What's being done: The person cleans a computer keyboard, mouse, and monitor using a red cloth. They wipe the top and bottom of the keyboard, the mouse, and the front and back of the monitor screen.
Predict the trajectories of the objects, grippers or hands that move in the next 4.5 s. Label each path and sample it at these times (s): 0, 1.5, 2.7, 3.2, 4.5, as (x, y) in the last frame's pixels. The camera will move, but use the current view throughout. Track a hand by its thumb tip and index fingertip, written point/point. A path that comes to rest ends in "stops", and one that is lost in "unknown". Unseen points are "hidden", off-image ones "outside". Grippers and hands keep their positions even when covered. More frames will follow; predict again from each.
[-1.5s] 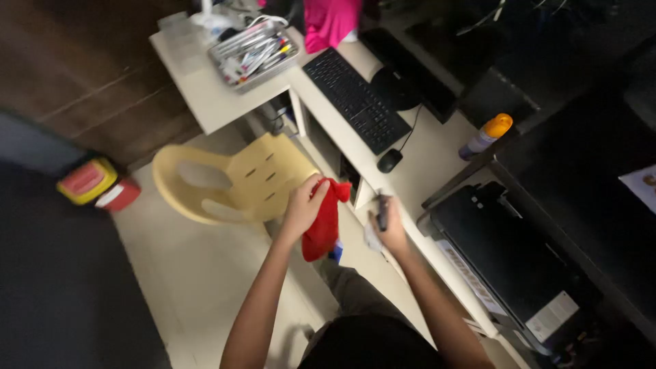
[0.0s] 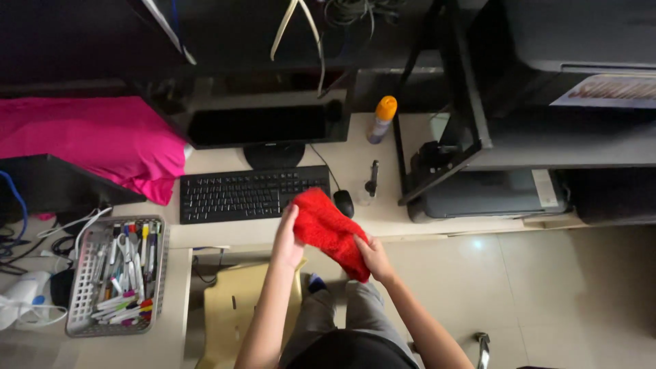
red cloth: (330, 232) (263, 203) (174, 224) (167, 213) (173, 208)
black keyboard: (254, 194) (262, 198) (196, 193) stops
left hand: (293, 206)/(301, 198) (190, 196)/(188, 206) (104, 219)/(143, 200) (105, 215)/(141, 190) (117, 213)/(136, 195)
right hand: (355, 236)/(346, 238) (265, 218)/(263, 203) (182, 257)/(167, 244) (176, 245)/(159, 227) (174, 237)/(164, 217)

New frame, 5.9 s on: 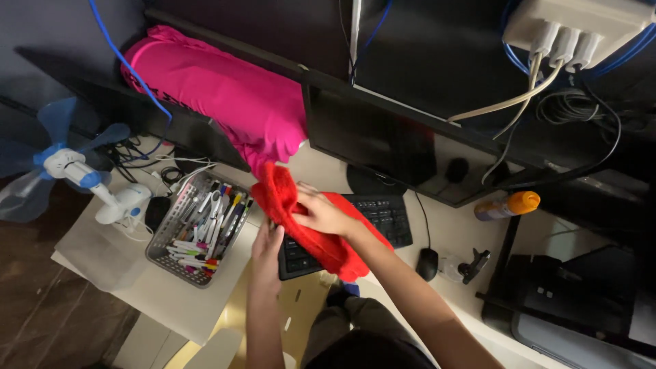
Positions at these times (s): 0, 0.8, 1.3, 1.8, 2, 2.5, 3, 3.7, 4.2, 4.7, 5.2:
red cloth: (316, 231) (329, 225) (364, 225) (295, 235) (318, 231) (345, 230) (350, 226) (355, 224) (354, 222) (369, 232) (369, 239)
black keyboard: (343, 231) (334, 231) (324, 230) (329, 228) (322, 233) (321, 227) (325, 233) (323, 222) (314, 228) stops
left hand: (281, 227)/(275, 205) (276, 224)/(270, 207) (261, 225)/(263, 207) (239, 221)/(259, 208) (230, 226)/(259, 207) (257, 232)/(276, 210) (237, 248)/(266, 219) (307, 240)/(300, 229) (288, 258)/(288, 240) (287, 247)/(284, 239) (286, 239)/(272, 224)
right hand: (291, 219)/(284, 200) (288, 211)/(279, 193) (355, 225)/(350, 202) (279, 262)/(262, 233) (318, 243)/(309, 217) (327, 237)/(337, 202) (355, 229)/(348, 201) (351, 231)/(356, 205) (334, 240)/(335, 215) (372, 226)/(373, 206) (374, 259)/(375, 233)

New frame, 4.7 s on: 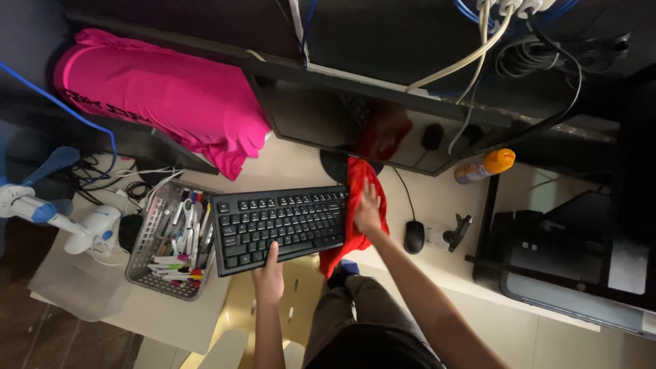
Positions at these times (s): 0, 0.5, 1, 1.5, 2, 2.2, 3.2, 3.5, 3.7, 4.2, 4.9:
red cloth: (360, 213) (360, 223) (346, 215) (368, 213) (369, 217) (370, 219) (356, 210) (364, 213) (345, 211) (302, 197) (360, 218)
black keyboard: (297, 224) (296, 220) (293, 220) (297, 220) (295, 218) (295, 217) (294, 223) (300, 219) (304, 208) (319, 206) (324, 202)
left hand: (274, 247)/(271, 237) (272, 240)/(254, 225) (272, 240)/(256, 226) (271, 241)/(264, 229) (272, 237)/(262, 224) (271, 236)/(259, 224) (277, 247)/(267, 235) (270, 248)/(307, 240) (270, 259)/(302, 228) (261, 252)/(294, 219) (279, 247)/(296, 213)
right hand: (362, 207)/(360, 187) (367, 242)/(365, 216) (339, 229)/(337, 201) (359, 196)/(372, 180) (363, 209)/(378, 193) (368, 209)/(377, 195) (352, 206)/(355, 179) (356, 202)/(362, 179) (335, 220)/(336, 192) (317, 236)/(298, 212) (344, 242)/(340, 235)

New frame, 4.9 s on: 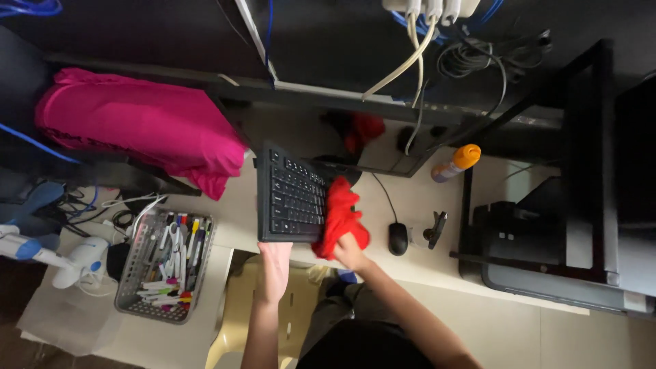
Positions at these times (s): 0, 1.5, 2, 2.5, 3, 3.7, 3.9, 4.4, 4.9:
red cloth: (340, 217) (377, 149) (364, 151) (336, 170) (343, 177) (376, 168) (367, 186) (362, 179) (324, 202)
black keyboard: (297, 199) (324, 180) (320, 173) (321, 194) (327, 192) (337, 179) (341, 180) (320, 188) (284, 220)
left hand: (257, 244)/(273, 213) (311, 181)/(298, 161) (309, 167)/(299, 145) (309, 182)/(304, 155) (322, 184)/(311, 159) (318, 183)/(312, 172) (320, 185)/(315, 173) (290, 202)/(284, 187) (285, 237)/(278, 216)
right hand: (328, 242)/(323, 236) (391, 150)/(390, 142) (347, 146)/(341, 130) (317, 172)/(326, 171) (339, 171)/(350, 169) (390, 156)/(384, 155) (383, 172)/(384, 145) (367, 171)/(367, 148) (291, 217)/(301, 186)

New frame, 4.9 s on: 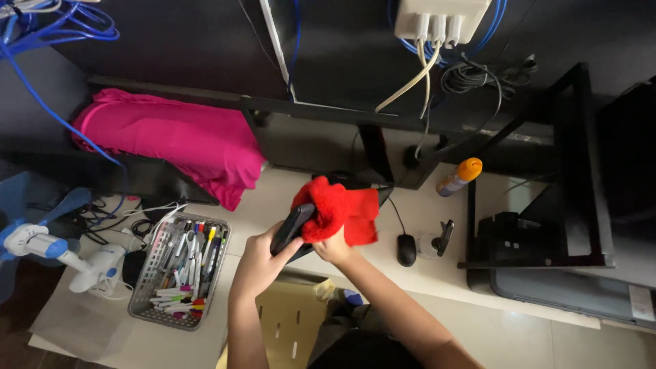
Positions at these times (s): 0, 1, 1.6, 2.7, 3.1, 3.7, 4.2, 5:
red cloth: (336, 210) (328, 205) (315, 215) (305, 210) (330, 224) (308, 212) (311, 205) (338, 226)
black keyboard: (299, 225) (311, 186) (320, 185) (332, 177) (316, 186) (320, 178) (322, 179) (303, 184)
left hand: (300, 240)/(294, 222) (295, 184)/(287, 205) (288, 169)/(292, 179) (270, 164)/(311, 154) (281, 174)/(295, 152) (238, 192)/(282, 168) (259, 196)/(283, 169) (297, 216)/(299, 225)
right hand: (306, 223)/(317, 194) (298, 223)/(300, 195) (298, 231)/(293, 214) (287, 232)/(280, 207) (321, 226)/(321, 207) (288, 224)/(285, 208) (294, 217)/(293, 204) (340, 220)/(339, 209)

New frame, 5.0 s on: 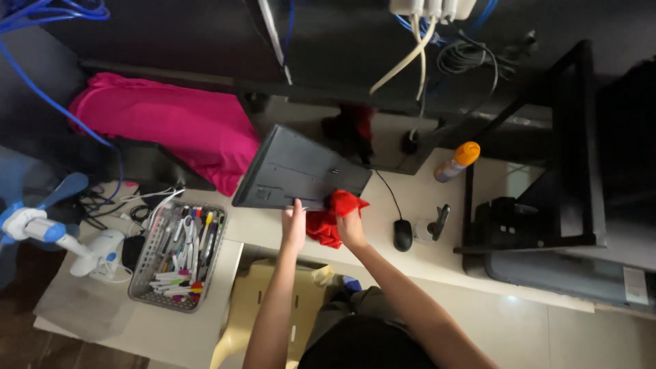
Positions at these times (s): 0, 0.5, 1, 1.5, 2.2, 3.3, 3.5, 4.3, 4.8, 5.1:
red cloth: (334, 216) (340, 208) (333, 208) (358, 221) (361, 221) (367, 223) (368, 227) (357, 237) (368, 226) (383, 204)
black keyboard: (299, 174) (305, 173) (300, 203) (302, 201) (307, 210) (307, 229) (306, 222) (324, 198) (333, 190) (336, 187)
left hand: (294, 207)/(296, 215) (302, 212)/(301, 225) (298, 220)/(307, 215) (281, 223)/(304, 209) (292, 227)/(304, 218) (283, 254)/(293, 246) (280, 245)/(289, 238) (294, 208)/(297, 208) (305, 207)/(312, 209) (319, 210)/(332, 211)
right hand: (336, 211)/(335, 199) (330, 215)/(326, 204) (323, 235)/(319, 219) (365, 232)/(363, 228) (371, 227)/(370, 214) (386, 204)/(386, 200) (388, 206)/(387, 204) (392, 226)/(392, 224) (403, 218)/(408, 212) (417, 183)/(417, 173)

